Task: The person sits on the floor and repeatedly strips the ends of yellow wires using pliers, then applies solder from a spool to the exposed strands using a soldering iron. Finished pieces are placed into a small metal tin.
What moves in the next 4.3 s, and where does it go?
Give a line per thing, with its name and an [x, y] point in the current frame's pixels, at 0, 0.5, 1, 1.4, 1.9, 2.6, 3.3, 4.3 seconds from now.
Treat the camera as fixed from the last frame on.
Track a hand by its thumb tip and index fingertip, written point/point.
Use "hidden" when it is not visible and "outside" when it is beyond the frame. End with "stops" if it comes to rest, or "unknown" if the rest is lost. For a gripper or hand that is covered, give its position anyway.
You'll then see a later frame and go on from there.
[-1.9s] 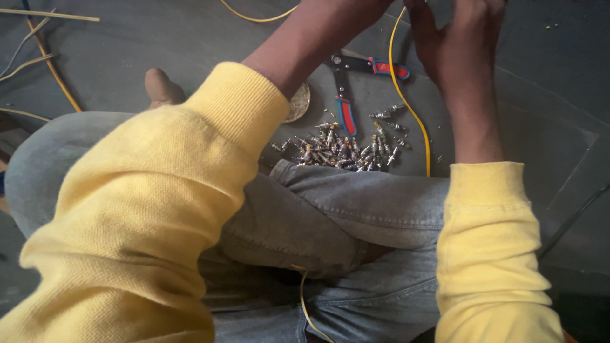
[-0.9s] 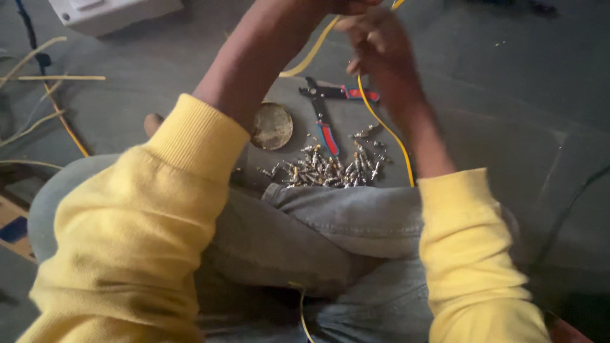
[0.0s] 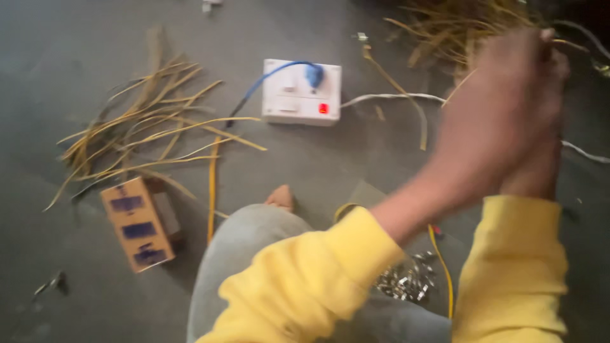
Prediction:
red and blue handled wire stripper pliers: [407, 210] [407, 210] [412, 212] [417, 214] [422, 217] [444, 204] [461, 199] [479, 204]
short yellow wire: [205, 123] [171, 125] [264, 100] [535, 167] [524, 157] [506, 140] [510, 146] [524, 163]
right hand: [481, 69]/[488, 62] [226, 116]/[227, 106] [352, 116]/[354, 109] [518, 200]/[514, 195] [413, 235]/[439, 212] [457, 221]/[462, 209] [463, 203]/[468, 201] [485, 206]/[485, 200]

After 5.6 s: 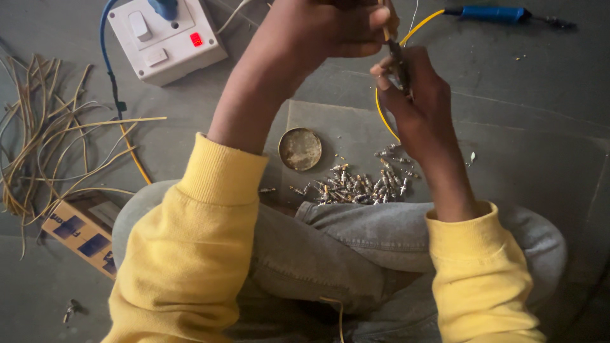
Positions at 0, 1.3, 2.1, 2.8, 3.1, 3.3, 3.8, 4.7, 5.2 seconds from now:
red and blue handled wire stripper pliers: [400, 71] [405, 74] [410, 70] [407, 75] [407, 76] [409, 75] [410, 73] [456, 53] [471, 48]
short yellow wire: [384, 17] [387, 21] [396, 20] [390, 5] [390, 3] [389, 1] [386, 1] [382, 2] [377, 31]
left hand: [379, 10]/[376, 20] [384, 13]/[378, 22] [387, 8]/[393, 16] [391, 20]/[400, 27] [394, 24]/[405, 26] [393, 22]/[404, 24] [392, 4]/[400, 23] [389, 11]/[396, 27] [403, 58]/[401, 13]
right hand: [379, 78]/[385, 70] [389, 75]/[402, 80] [388, 75]/[403, 80] [388, 77]/[400, 81] [386, 75]/[398, 79] [388, 77]/[400, 80] [389, 75]/[399, 78] [420, 56]/[422, 47] [421, 55]/[423, 62]

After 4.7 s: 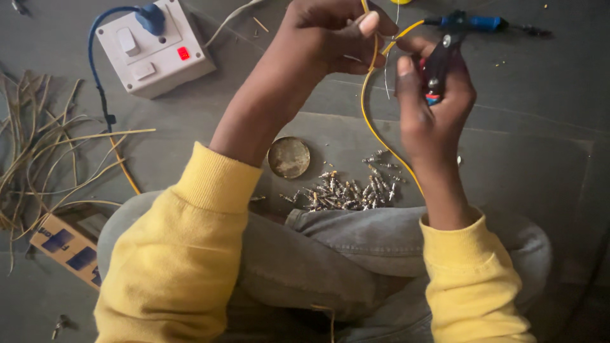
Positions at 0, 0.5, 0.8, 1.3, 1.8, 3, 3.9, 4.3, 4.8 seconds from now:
red and blue handled wire stripper pliers: [440, 59] [457, 54] [431, 61] [396, 86] [390, 85] [401, 90] [410, 72] stops
short yellow wire: [367, 11] [362, 39] [390, 58] [376, 69] [379, 67] [372, 72] [395, 36] [391, 49] [384, 54]
left hand: [373, 20]/[381, 35] [387, 65]/[384, 21] [374, 59]/[375, 55] [375, 71]/[375, 67] [370, 68]/[367, 60] [373, 78]/[370, 77] [391, 51]/[383, 40] [373, 63]/[387, 47] [383, 60]/[384, 46]
right hand: [406, 62]/[408, 54] [407, 61]/[409, 69] [403, 69]/[408, 56] [374, 103]/[378, 70] [370, 101]/[370, 86] [382, 92]/[391, 80] [380, 89]/[394, 78] [382, 95]/[388, 69] [384, 92]/[389, 82]

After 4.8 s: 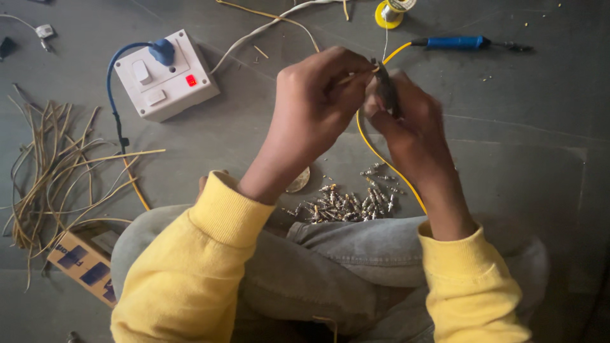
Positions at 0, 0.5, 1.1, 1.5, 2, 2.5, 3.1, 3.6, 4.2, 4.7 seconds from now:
red and blue handled wire stripper pliers: [385, 90] [401, 81] [383, 95] [380, 96] [394, 96] [399, 98] [350, 135] [313, 162] stops
small round metal tin: [295, 177] [295, 177] [295, 177] [295, 177] [295, 177] [295, 177] [295, 177] [284, 174] [334, 87] [307, 95]
short yellow wire: [364, 72] [361, 66] [354, 77] [352, 74] [353, 74] [355, 73] [337, 52] [345, 31] [336, 65] [334, 63]
left hand: [363, 78]/[363, 65] [358, 76]/[364, 63] [362, 91]/[367, 76] [358, 89]/[366, 73] [368, 79]/[367, 73] [382, 90]/[364, 72] [362, 70]/[339, 53] [330, 53]/[335, 36] [324, 68]/[327, 64] [327, 68]/[330, 67]
right hand: [368, 106]/[372, 97] [376, 105]/[376, 96] [368, 116]/[371, 95] [368, 121]/[371, 113] [372, 110]/[383, 93] [379, 105]/[393, 97] [327, 135]/[342, 110] [295, 191]/[287, 143] [343, 98]/[387, 51] [332, 105]/[374, 56]

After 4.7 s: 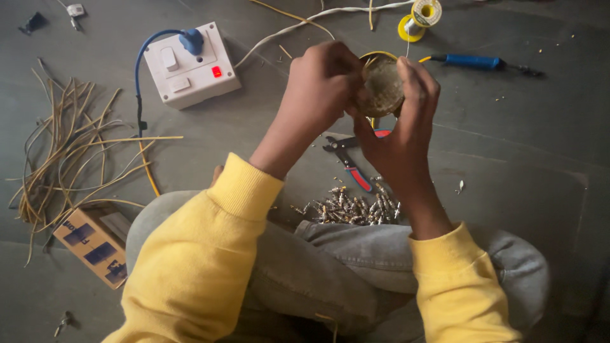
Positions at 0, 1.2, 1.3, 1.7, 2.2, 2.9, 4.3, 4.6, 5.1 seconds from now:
red and blue handled wire stripper pliers: [349, 155] [349, 155] [349, 155] [349, 155] [349, 155] [349, 155] [349, 155] [349, 155] [294, 203]
small round metal tin: [379, 84] [383, 83] [382, 83] [390, 78] [383, 82] [341, 134] [313, 135] stops
short yellow wire: [362, 71] [348, 100] [349, 100] [350, 101] [348, 101] [352, 102] [508, 139] [524, 135] [524, 135]
left hand: [356, 74]/[358, 74] [373, 71]/[358, 82] [376, 69]/[362, 80] [376, 74]/[362, 83] [374, 68]/[360, 80] [381, 73]/[365, 77] unknown
right hand: [356, 110]/[404, 66] [365, 106]/[406, 66] [363, 105]/[404, 67] [369, 100]/[415, 61] [363, 106]/[405, 66] [339, 137]/[352, 91] [419, 111]/[424, 118] [341, 158]/[351, 140] [343, 156]/[345, 137]

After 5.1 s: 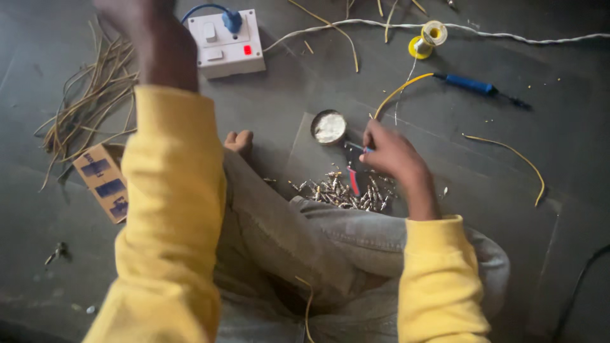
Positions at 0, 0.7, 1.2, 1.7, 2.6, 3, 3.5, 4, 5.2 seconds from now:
red and blue handled wire stripper pliers: [355, 158] [398, 123] [413, 106] [421, 103] [409, 107] [411, 105] [414, 106] [416, 103] [478, 100]
short yellow wire: hidden [393, 51] [402, 47] [417, 46] [420, 33] [425, 31] [431, 32] [425, 28] [427, 89]
left hand: outside [387, 69]/[386, 41] [387, 74]/[390, 47] [401, 84]/[397, 74] [404, 59]/[405, 71] [406, 58]/[407, 69] [413, 64]/[413, 70] [407, 69]/[406, 67] [417, 99]/[421, 88]
right hand: [366, 156]/[370, 139] [389, 130]/[391, 118] [387, 109]/[384, 110] [396, 107]/[394, 110] [396, 116]/[401, 102] [398, 111]/[401, 104] [400, 105]/[407, 107] [406, 102]/[412, 108] [448, 97]/[447, 98]

